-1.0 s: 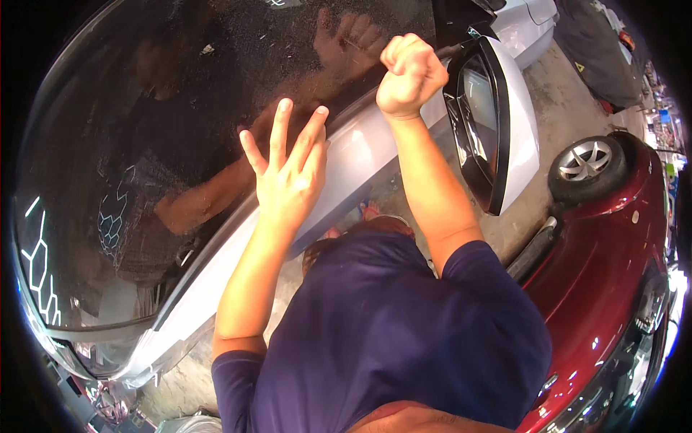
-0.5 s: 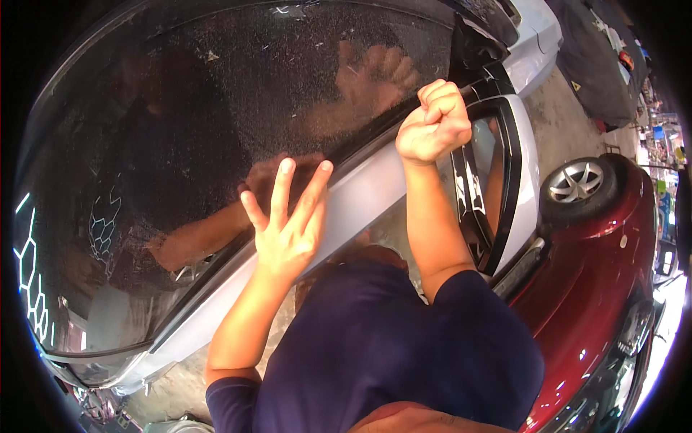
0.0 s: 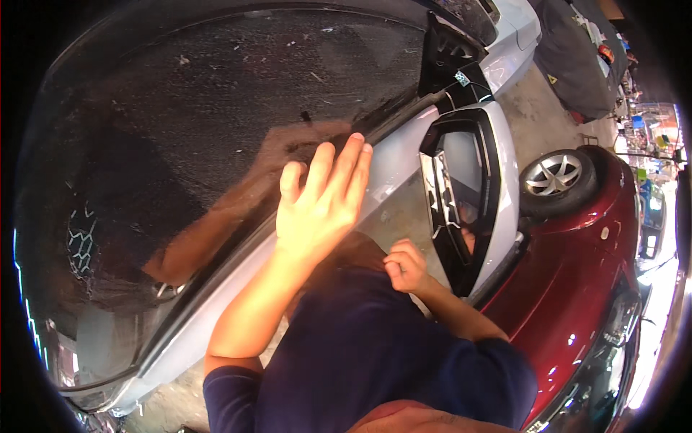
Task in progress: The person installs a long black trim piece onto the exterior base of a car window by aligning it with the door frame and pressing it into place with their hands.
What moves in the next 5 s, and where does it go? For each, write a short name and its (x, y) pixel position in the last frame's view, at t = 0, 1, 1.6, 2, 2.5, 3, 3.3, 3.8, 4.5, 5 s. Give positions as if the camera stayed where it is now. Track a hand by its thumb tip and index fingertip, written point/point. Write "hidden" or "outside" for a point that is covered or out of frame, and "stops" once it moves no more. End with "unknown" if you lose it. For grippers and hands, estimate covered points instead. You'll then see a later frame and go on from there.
long black window trim strip: (272, 214) (273, 218) (289, 220) (290, 221) (306, 208) (311, 197) (315, 194) (309, 205) (305, 207) (302, 205)
left hand: (350, 176)/(357, 150) (369, 158)/(368, 134) (372, 158)/(373, 137) (379, 150)/(373, 137) (389, 143)/(387, 131) (392, 142)/(386, 128) (392, 141)/(389, 130) (390, 140)/(387, 135) (387, 142)/(382, 135) (393, 137)/(379, 130)
right hand: (386, 264)/(388, 257) (477, 104)/(477, 101) (475, 102)/(474, 100) (474, 104)/(472, 99) (464, 97)/(455, 83) (447, 103)/(434, 98) (458, 100)/(456, 96) (482, 90)/(479, 80) (495, 88)/(493, 77) (496, 94)/(495, 85)

